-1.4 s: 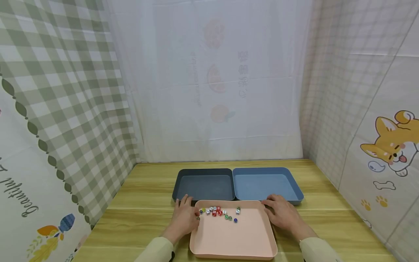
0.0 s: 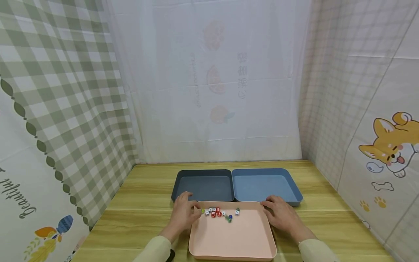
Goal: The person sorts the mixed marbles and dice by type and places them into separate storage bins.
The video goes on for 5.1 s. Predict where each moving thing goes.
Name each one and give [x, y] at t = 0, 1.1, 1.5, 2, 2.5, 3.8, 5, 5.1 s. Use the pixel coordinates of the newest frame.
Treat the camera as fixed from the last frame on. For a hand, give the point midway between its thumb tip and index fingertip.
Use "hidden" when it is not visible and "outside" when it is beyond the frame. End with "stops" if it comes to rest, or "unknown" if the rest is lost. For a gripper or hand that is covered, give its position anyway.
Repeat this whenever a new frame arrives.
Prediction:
dark teal marble: [198, 208] [196, 185] [196, 181] [198, 182] [200, 184] hidden [186, 176] [186, 176]
left hand: [202, 212] [200, 187] [200, 182] [202, 183] [204, 185] [208, 179] [222, 196] [224, 199]

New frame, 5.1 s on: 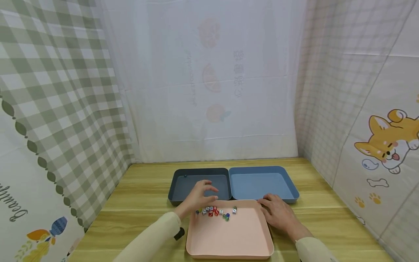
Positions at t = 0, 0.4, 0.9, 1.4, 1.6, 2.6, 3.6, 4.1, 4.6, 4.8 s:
green marble: [225, 216] [225, 216] hidden hidden hidden [220, 201] [194, 172] [193, 176] [195, 180] hidden
left hand: [222, 198] [229, 210] [231, 220] [232, 222] [232, 223] [224, 205] [198, 173] [197, 177] stops

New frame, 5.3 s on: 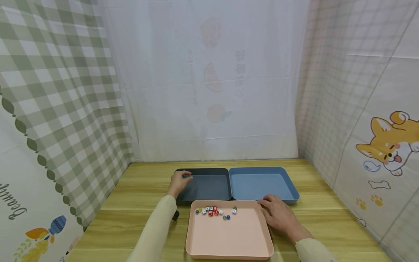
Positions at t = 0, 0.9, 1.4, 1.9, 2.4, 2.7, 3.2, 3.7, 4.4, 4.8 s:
dark multicolored marble: [197, 212] [197, 212] [197, 212] [197, 212] [197, 212] [198, 212] [198, 211] [200, 204] [198, 189] [198, 184]
left hand: [195, 177] [200, 180] [201, 195] [202, 207] [203, 212] [201, 215] [201, 213] [204, 206] [202, 191] [202, 185]

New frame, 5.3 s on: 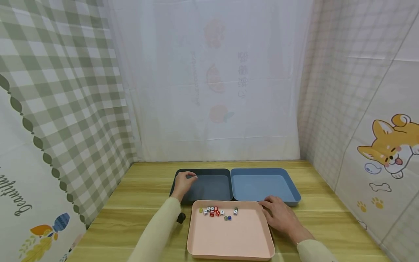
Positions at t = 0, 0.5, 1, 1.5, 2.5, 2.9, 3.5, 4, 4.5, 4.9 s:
dark multicolored marble: [196, 177] [197, 178] [197, 178] hidden hidden hidden [184, 176] stops
left hand: [200, 177] [200, 180] [200, 178] [198, 177] [200, 178] [206, 189] [207, 205] [207, 210] stops

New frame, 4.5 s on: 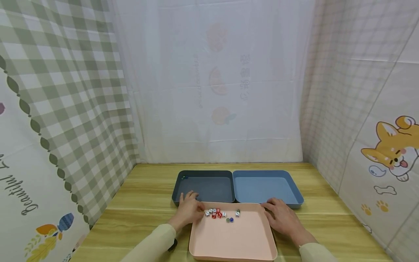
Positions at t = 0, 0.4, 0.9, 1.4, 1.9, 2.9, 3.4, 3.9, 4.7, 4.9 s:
yellow marble: [203, 212] [203, 211] [203, 206] [203, 199] [202, 190] [201, 182] [181, 180] stops
left hand: [207, 215] [207, 214] [207, 208] [207, 201] [206, 191] [205, 183] [204, 182] [199, 183] [202, 198] [202, 203]

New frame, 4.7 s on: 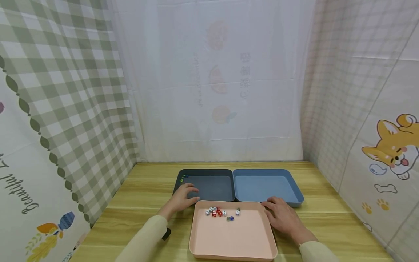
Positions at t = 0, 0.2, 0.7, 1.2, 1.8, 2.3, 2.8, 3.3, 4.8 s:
left hand: [202, 197] [202, 202] [200, 211] stops
right hand: [268, 209] [268, 209] [268, 209] [268, 208] [260, 201] [239, 190] [221, 198] [220, 214] [218, 216]

